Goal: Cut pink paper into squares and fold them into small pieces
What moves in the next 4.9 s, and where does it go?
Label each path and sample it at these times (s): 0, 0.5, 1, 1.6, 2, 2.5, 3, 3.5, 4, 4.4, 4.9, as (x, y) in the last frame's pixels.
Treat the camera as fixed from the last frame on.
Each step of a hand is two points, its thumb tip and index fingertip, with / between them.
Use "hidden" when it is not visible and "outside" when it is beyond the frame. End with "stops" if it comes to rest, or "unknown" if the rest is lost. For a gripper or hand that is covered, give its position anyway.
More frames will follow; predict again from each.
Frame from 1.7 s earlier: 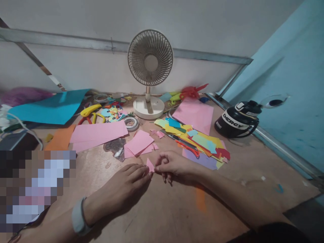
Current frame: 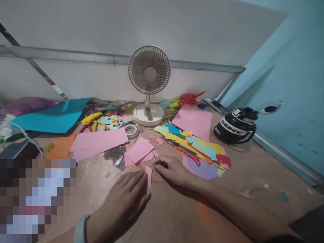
small folded pink paper piece: (148, 175) (150, 181) (150, 184) (150, 184) (151, 181) (151, 183) (151, 183) (148, 176) (147, 172) (146, 172) (145, 167)
left hand: (148, 191)/(150, 177) (149, 192)/(152, 188) (148, 192)/(152, 191) (148, 192)/(153, 189) (147, 191)/(153, 187) (150, 201)/(153, 188) (150, 200)/(151, 190) (140, 188)/(152, 182) (139, 180)/(146, 172) (140, 183)/(143, 182) (142, 180)/(146, 170)
right hand: (156, 166)/(153, 168) (151, 177)/(150, 171) (152, 178)/(150, 174) (155, 179)/(152, 183) (156, 184)/(158, 192) (150, 177)/(160, 183) (155, 180)/(165, 183) (151, 175)/(147, 173) (150, 177)/(152, 176) (151, 175)/(152, 173) (147, 169)/(151, 171)

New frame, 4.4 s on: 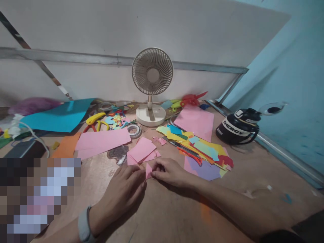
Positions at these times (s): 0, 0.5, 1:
left hand: (143, 182)/(146, 181) (145, 179)/(149, 169) (143, 172)/(146, 179)
right hand: (153, 175)/(154, 173) (150, 168)/(154, 170) (157, 174)/(154, 175)

